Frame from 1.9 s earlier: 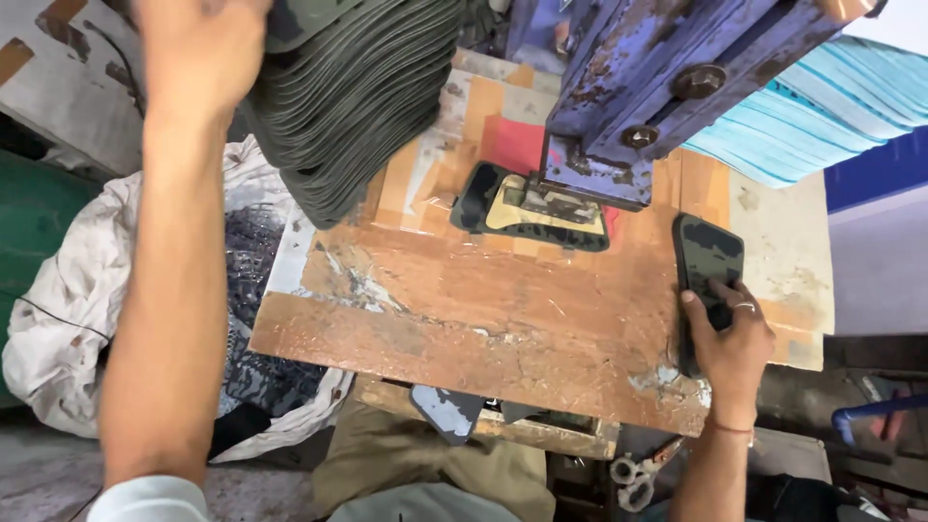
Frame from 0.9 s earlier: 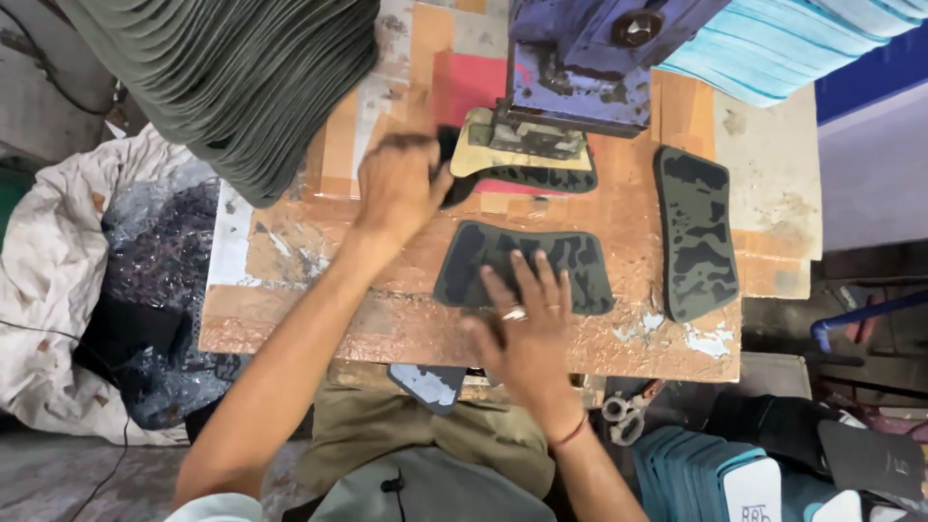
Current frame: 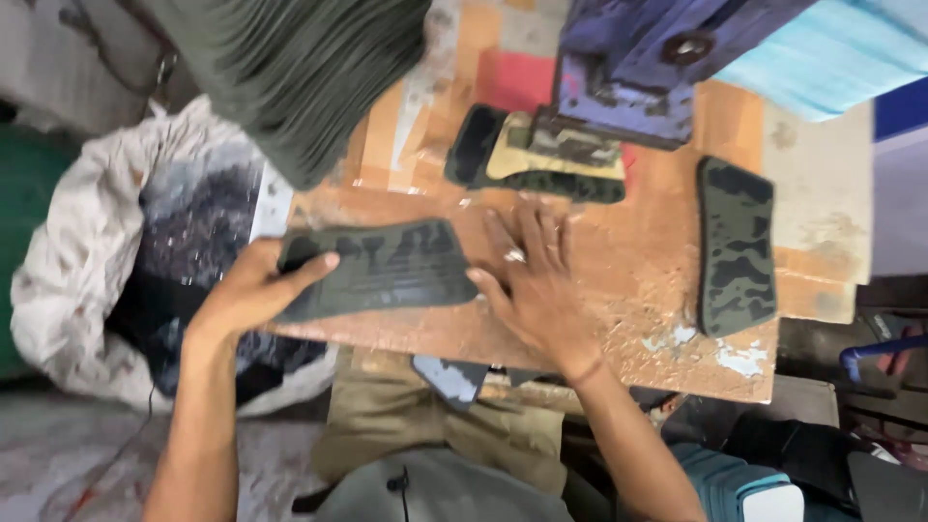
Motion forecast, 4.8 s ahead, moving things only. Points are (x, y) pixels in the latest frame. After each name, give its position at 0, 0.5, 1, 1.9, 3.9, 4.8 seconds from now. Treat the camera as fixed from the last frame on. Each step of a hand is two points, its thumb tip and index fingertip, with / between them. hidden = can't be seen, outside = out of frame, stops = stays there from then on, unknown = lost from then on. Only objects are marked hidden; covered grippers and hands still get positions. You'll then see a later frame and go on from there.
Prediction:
camouflage fabric panel: (377, 270) (386, 258) outside hidden hidden hidden
camouflage fabric panel: (534, 167) (534, 167) (534, 167) (556, 164) outside hidden
camouflage fabric panel: (737, 246) (737, 246) (740, 238) (559, 265) (535, 163) (555, 167)
camouflage fabric panel: hidden hidden hidden (749, 244) (741, 235) (580, 261)
left hand: (333, 258)/(324, 264) (333, 244)/(324, 238) outside (494, 147)/(473, 144) unknown
right hand: (473, 270)/(488, 212) (517, 317)/(528, 271) (720, 254)/(749, 241) (515, 306)/(534, 279) (743, 249)/(757, 243) (500, 312)/(522, 276)

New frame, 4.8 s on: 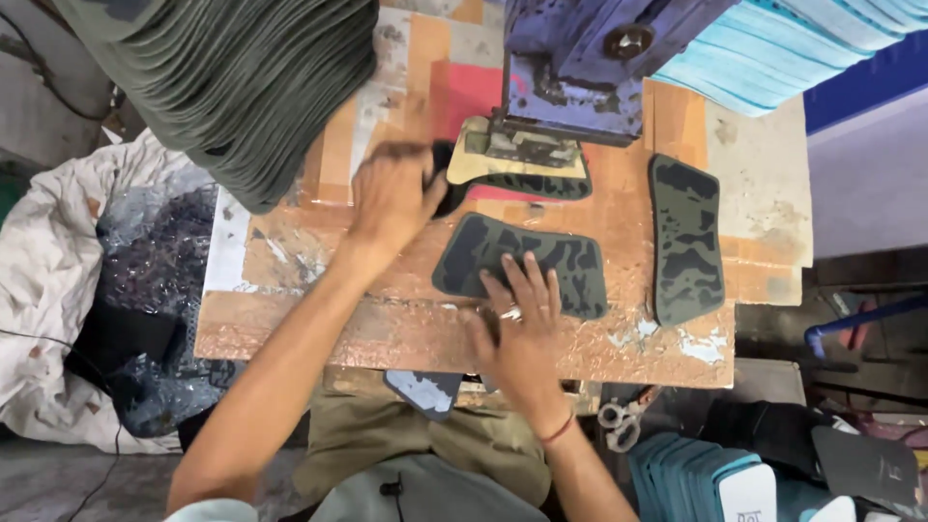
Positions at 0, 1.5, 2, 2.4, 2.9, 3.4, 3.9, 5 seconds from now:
camouflage fabric panel: (510, 174) (327, 261) (273, 198) (216, 133) (121, 24) (121, 24) (121, 24) hidden
camouflage fabric panel: (522, 267) (481, 164) (481, 164) (481, 164) (497, 171) (315, 292) (338, 296) outside
camouflage fabric panel: (686, 239) (686, 239) (694, 212) (693, 211) (511, 276) (505, 215) (489, 181) (490, 174)
camouflage fabric panel: hidden hidden hidden hidden (668, 249) (668, 249) (668, 249) (674, 223)
left hand: (445, 175)/(423, 173) (255, 247)/(253, 233) unknown
right hand: (466, 321)/(485, 284) (472, 331)/(480, 284) (662, 227)/(697, 214) (702, 235)/(701, 232) (490, 306)/(504, 293) (432, 301)/(453, 229) (421, 260)/(433, 203) (661, 239)/(682, 227)

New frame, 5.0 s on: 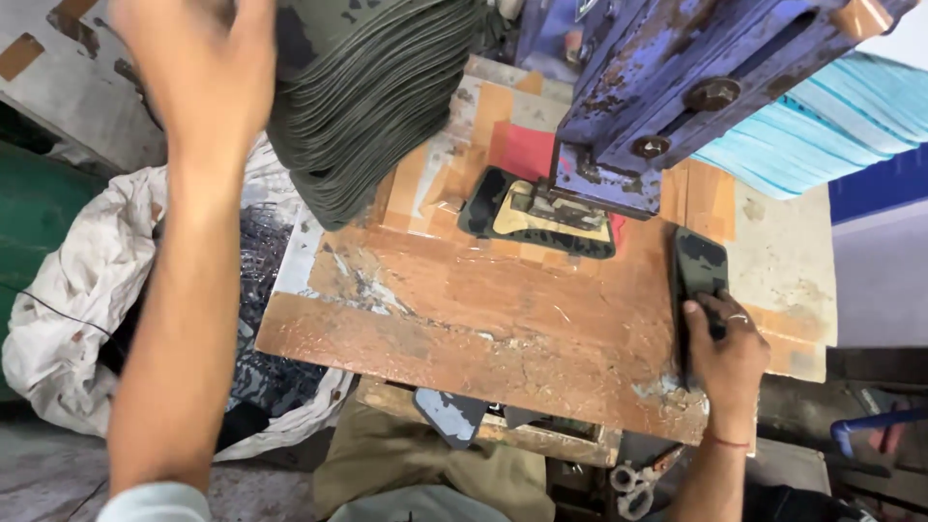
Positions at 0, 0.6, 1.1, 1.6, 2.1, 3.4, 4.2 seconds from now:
camouflage fabric panel: (535, 225) (535, 225) (559, 227) (390, 337) (393, 330) (404, 334) outside
camouflage fabric panel: (702, 290) (596, 304) (753, 335) (673, 281) (553, 223) (534, 234) (534, 234)
camouflage fabric panel: hidden (558, 309) (601, 331) stops
right hand: (688, 303)/(708, 295) (624, 332)/(623, 329) (790, 359)/(795, 347) (649, 308)/(641, 299) (492, 282)/(521, 228) (486, 330)/(509, 277) (598, 359)/(619, 329)

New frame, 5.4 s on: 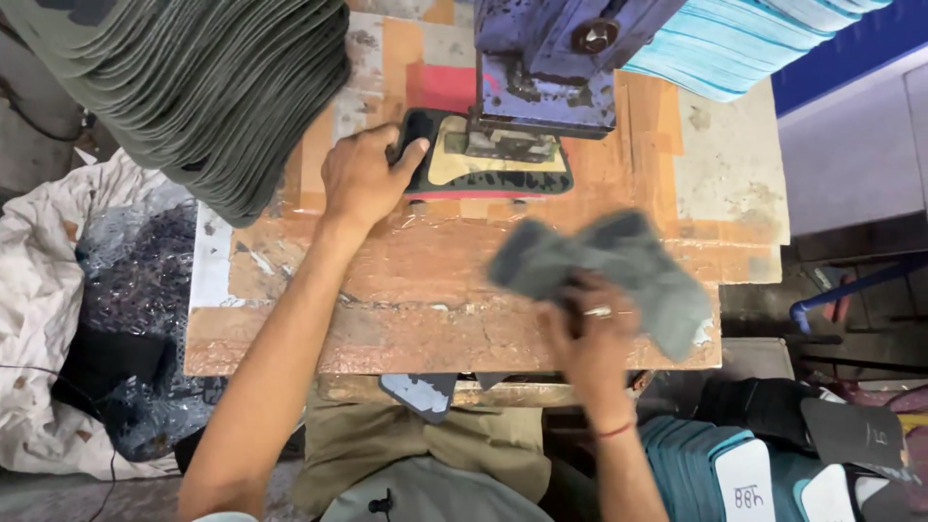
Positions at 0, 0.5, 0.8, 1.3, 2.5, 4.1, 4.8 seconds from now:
camouflage fabric panel: (486, 162) (275, 297) (328, 311) (345, 298) outside hidden hidden
camouflage fabric panel: (566, 258) (496, 291) (489, 224) (475, 178) (477, 171) (338, 295) (329, 284)
camouflage fabric panel: (660, 290) (690, 302) (690, 302) (690, 302) (705, 294) (467, 179) (474, 175)
left hand: (426, 150)/(403, 157) (197, 309)/(194, 308) (281, 304)/(282, 294) (297, 285)/(295, 287) unknown
right hand: (539, 311)/(562, 295) (467, 340)/(481, 317) (427, 312)/(443, 244) (398, 251)/(412, 191) (664, 268)/(671, 257) (396, 253)/(407, 192) (458, 325)/(461, 275)

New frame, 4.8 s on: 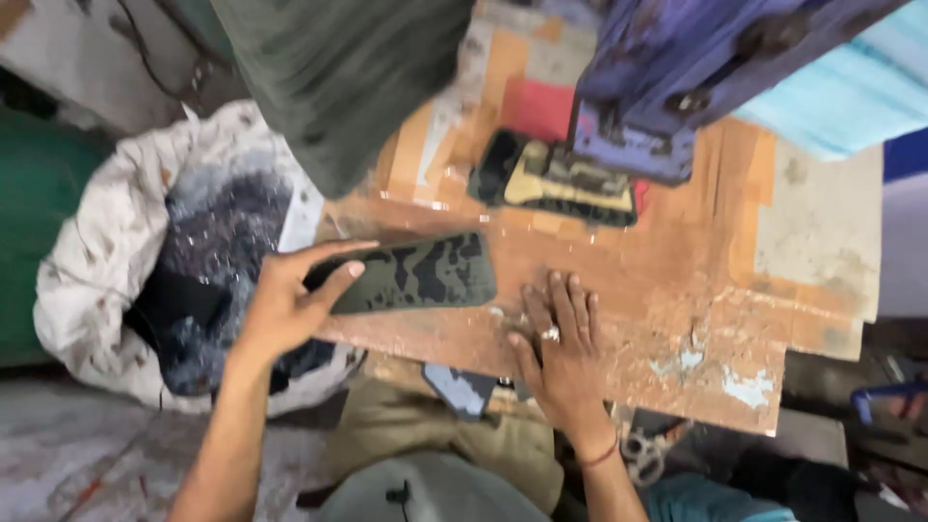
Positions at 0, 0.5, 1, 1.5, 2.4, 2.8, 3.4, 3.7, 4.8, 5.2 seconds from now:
camouflage fabric panel: (402, 274) (362, 202) (315, 114) (257, 7) hidden hidden hidden hidden hidden hidden
camouflage fabric panel: (551, 191) (551, 191) (551, 191) (568, 192) (431, 249) outside outside outside outside outside
tall stack of camouflage panels: (348, 84) (348, 84) (348, 84) (348, 84) (348, 84) (348, 84) (354, 62) (357, 48) (346, 58) (347, 52)
right hand: (515, 336)/(529, 288) (521, 336)/(536, 289) (523, 341)/(539, 296) (521, 346)/(536, 301) (518, 341)/(530, 305) (517, 341)/(532, 301) (520, 341)/(537, 308) (519, 344)/(536, 311) (753, 233)/(758, 211) outside

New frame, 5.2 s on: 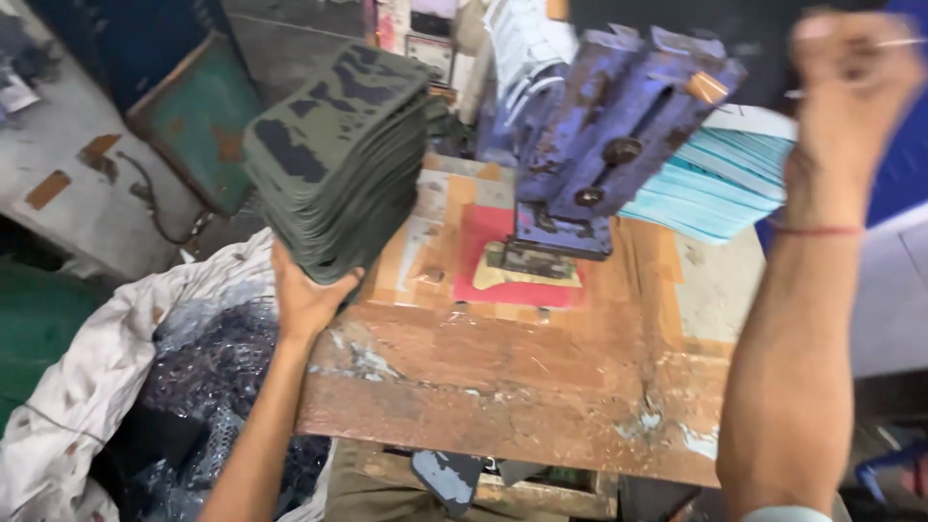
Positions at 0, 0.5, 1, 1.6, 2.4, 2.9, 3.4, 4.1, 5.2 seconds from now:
camouflage fabric panel: (334, 113) (354, 103) hidden hidden hidden hidden hidden hidden hidden
tall stack of camouflage panels: (345, 181) (354, 174) (358, 187) (372, 195) (382, 143) (413, 151) stops
black sheet marked 487/10: (710, 36) (746, 186) (493, 124) (343, 87) (397, 79) (410, 50) (410, 50) hidden hidden
stack of light blue panels with white top sheet: (710, 174) (710, 174) (710, 174) (710, 174) (710, 174) (710, 174) (710, 174) (755, 191) (805, 202)
left hand: (359, 272)/(297, 222) (367, 266)/(287, 214) (368, 269)/(289, 219) (266, 230)/(292, 223) (292, 129)/(327, 128) (294, 137)/(314, 137) (678, 378)/(673, 335) (638, 171)/(615, 179) (720, 149)/(704, 134)
right hand: (788, 50)/(797, 63) (728, 258)/(741, 237) unknown

